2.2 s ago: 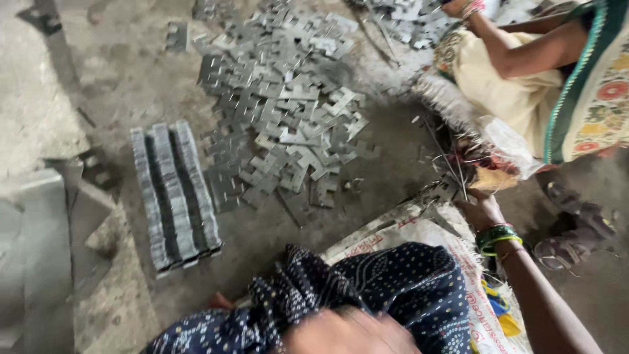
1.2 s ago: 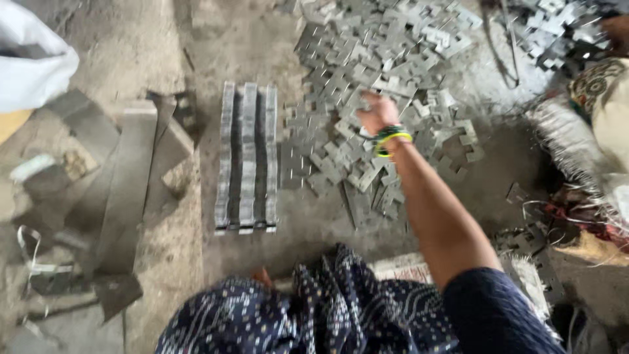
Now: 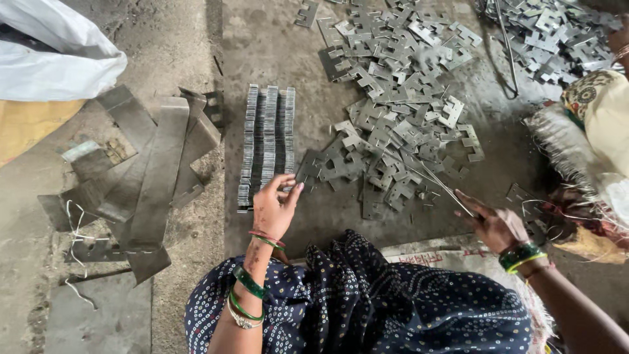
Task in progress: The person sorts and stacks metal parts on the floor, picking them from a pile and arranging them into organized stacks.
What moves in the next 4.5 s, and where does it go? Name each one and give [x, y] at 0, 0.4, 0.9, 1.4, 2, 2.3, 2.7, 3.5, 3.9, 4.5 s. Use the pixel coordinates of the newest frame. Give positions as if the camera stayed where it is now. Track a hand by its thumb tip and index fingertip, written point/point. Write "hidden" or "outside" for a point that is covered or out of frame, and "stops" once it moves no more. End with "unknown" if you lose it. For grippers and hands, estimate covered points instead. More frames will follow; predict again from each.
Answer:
long U-shaped metal wire: [432, 180] [422, 191] [469, 156] [469, 163] stops
small bunch of E-shaped metal plates: hidden hidden hidden hidden [336, 196] [327, 198] [324, 197] [322, 196] [323, 193] [323, 188]
left hand: [301, 187]/[294, 178] [293, 185]/[288, 179] [325, 183]/[326, 183] [331, 179]/[331, 185] [316, 169]/[342, 177] [311, 171]/[331, 179] [317, 173]/[330, 182] [321, 175]/[326, 179] [327, 175]/[328, 174] [323, 174]/[324, 171]
right hand: [462, 214]/[456, 191] [484, 225]/[463, 204] [466, 199]/[482, 185] [360, 201]/[377, 194] [373, 201]/[374, 191] [367, 203]/[373, 191] [375, 169]/[375, 151] [416, 121]/[414, 114] [402, 155]/[403, 141] [375, 147]/[381, 139]

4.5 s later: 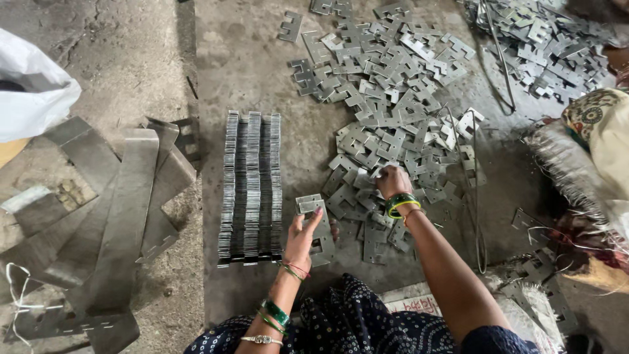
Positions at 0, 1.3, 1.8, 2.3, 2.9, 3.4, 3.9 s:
left hand: [317, 213]/[317, 207] [328, 218]/[320, 219] [321, 229]/[324, 213] [285, 203]/[323, 208] [298, 207]/[321, 218] [302, 211]/[319, 214] [311, 210]/[318, 213]
right hand: [372, 175]/[377, 166] [350, 237]/[350, 231] [391, 198]/[369, 184] [383, 188]/[365, 181] [389, 198]/[372, 181] [365, 188]/[364, 170] [357, 185]/[363, 179]

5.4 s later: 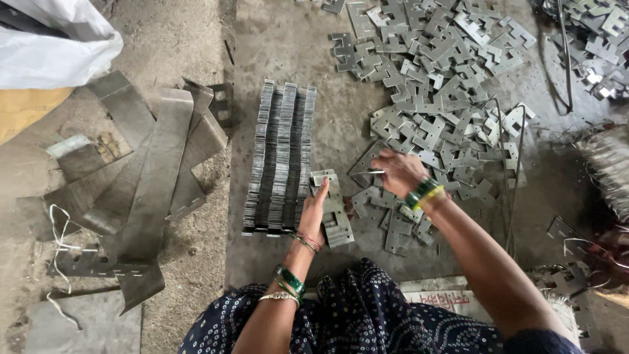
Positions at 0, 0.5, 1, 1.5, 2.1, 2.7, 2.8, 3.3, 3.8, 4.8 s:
left hand: [323, 181]/[337, 183] [317, 178]/[346, 187] [313, 177]/[327, 177] [312, 175]/[334, 185] [312, 177]/[334, 185] [303, 170]/[326, 167] [284, 171]/[312, 156] [314, 173]/[337, 177] [320, 183]/[346, 194] [322, 184]/[346, 189]
right hand: [386, 174]/[369, 170] [376, 160]/[352, 150] [369, 176]/[377, 168] [371, 195]/[371, 192] [364, 196]/[384, 193] [365, 183]/[371, 174] [368, 194]/[367, 179] [381, 188]/[366, 179] [419, 190]/[431, 182] [399, 185]/[407, 186]

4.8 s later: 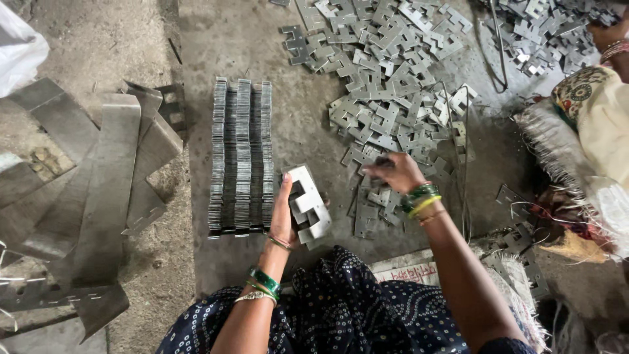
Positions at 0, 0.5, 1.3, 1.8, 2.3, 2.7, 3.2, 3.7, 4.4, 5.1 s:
left hand: [287, 176]/[311, 180] [300, 181]/[308, 181] [307, 189]/[318, 189] [309, 190]/[317, 191] [302, 177]/[315, 175] [287, 174]/[324, 186] [305, 180]/[313, 180] [281, 171]/[314, 177] [286, 174]/[317, 181] [296, 178]/[308, 177]
right hand: [362, 170]/[370, 170] [365, 163]/[380, 157] [389, 185]/[396, 187] [400, 181]/[404, 184] [365, 188]/[380, 180] [361, 208]/[371, 204] [379, 204]/[381, 191] [370, 189]/[353, 188] [360, 170]/[365, 154] [352, 174]/[357, 162]

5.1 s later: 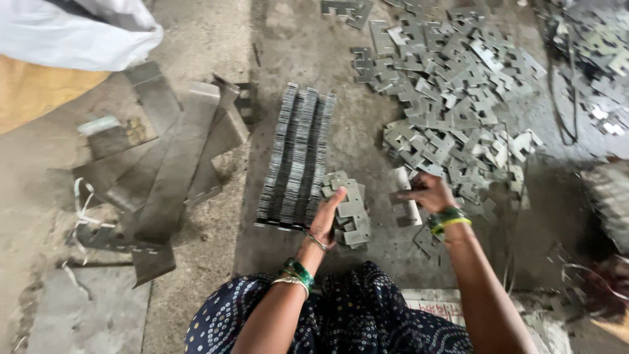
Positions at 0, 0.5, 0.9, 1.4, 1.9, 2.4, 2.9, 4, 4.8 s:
small bunch of E-shaped metal plates: [347, 208] [381, 216] [384, 238] [366, 232] [359, 240] [362, 212] [370, 210] stops
left hand: [342, 188]/[352, 191] [381, 235]/[374, 220] [380, 249]/[365, 222] [340, 189]/[352, 182] [368, 203]/[354, 185] [276, 223]/[259, 186] [271, 214]/[265, 206] [262, 214]/[260, 206] [273, 213]/[251, 186]
right hand: [395, 197]/[402, 187] [389, 233]/[418, 194] [377, 241]/[390, 215] [367, 241]/[389, 207] [361, 241]/[366, 211] [362, 214]/[376, 191] [357, 226]/[369, 208] [296, 235]/[295, 224] [286, 228]/[280, 199]

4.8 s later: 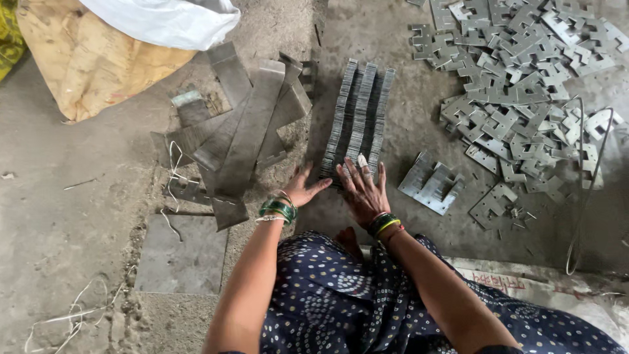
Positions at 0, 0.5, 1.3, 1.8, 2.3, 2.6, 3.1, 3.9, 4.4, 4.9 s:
single E-shaped metal plate: hidden hidden hidden hidden hidden hidden hidden [361, 173] [357, 173] [363, 149]
left hand: [335, 178]/[312, 156] [335, 169]/[327, 157] [335, 170]/[320, 151] [334, 171]/[320, 152] [335, 171]/[317, 150] [331, 176]/[329, 172] [334, 179]/[339, 173] [327, 165]/[324, 146] [334, 164]/[322, 144] [333, 162]/[319, 145]
right hand: [343, 196]/[340, 167] [339, 196]/[337, 159] [333, 196]/[338, 155] [332, 203]/[340, 158] [330, 204]/[341, 157] [354, 194]/[362, 166] [354, 188]/[356, 182] [364, 174]/[364, 169] [361, 176]/[371, 170] [354, 169]/[362, 170]

